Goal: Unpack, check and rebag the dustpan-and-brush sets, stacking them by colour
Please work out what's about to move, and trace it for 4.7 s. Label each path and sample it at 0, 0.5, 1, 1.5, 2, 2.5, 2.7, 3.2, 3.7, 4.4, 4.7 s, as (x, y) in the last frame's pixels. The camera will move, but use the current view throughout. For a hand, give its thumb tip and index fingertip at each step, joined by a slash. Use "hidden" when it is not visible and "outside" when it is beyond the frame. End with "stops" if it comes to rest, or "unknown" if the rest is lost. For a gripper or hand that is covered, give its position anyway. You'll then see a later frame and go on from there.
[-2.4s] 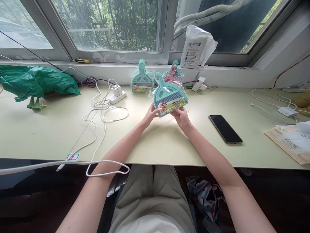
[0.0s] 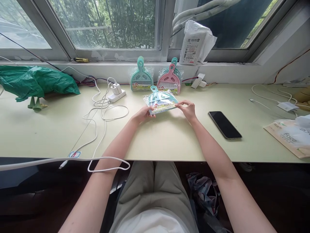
bagged teal dustpan-and-brush set: (161, 101) (161, 102) (164, 102) (166, 101) (168, 98) (165, 98) (165, 98) (165, 99) (164, 99) (162, 102) (161, 102)
left hand: (155, 110)/(155, 108) (157, 111)/(156, 108) (158, 114)/(158, 104) (156, 102)/(152, 95) (158, 104)/(159, 105) (154, 101)/(156, 104) (153, 101)/(153, 105) (152, 101)/(151, 107) (151, 98)/(150, 106) (151, 102)/(150, 101) (150, 103)/(149, 101)
right hand: (175, 104)/(177, 105) (176, 104)/(176, 104) (175, 105)/(178, 106) (174, 107)/(175, 105) (175, 105)/(177, 104) (172, 106)/(176, 104) (172, 107)/(174, 105) (172, 110)/(172, 100) (172, 112)/(171, 101) (170, 110)/(169, 101) (166, 114)/(171, 99)

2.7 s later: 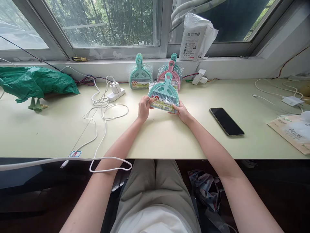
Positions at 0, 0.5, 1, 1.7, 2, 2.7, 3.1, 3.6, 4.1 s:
bagged teal dustpan-and-brush set: (164, 96) (165, 96) (163, 96) (161, 100) (161, 99) (163, 98) (163, 98) (167, 92) (169, 81)
left hand: (152, 98)/(153, 103) (152, 99)/(151, 105) (151, 96)/(150, 104) (150, 100)/(150, 98) (150, 101)/(149, 99) (154, 104)/(155, 102) (153, 105)/(153, 101) (156, 100)/(156, 99) (160, 90)/(157, 82)
right hand: (172, 105)/(174, 102) (171, 108)/(171, 97) (172, 110)/(171, 98) (170, 108)/(169, 98) (166, 112)/(171, 96) (171, 107)/(172, 96) (170, 107)/(173, 96) (177, 100)/(177, 97) (177, 90)/(180, 83)

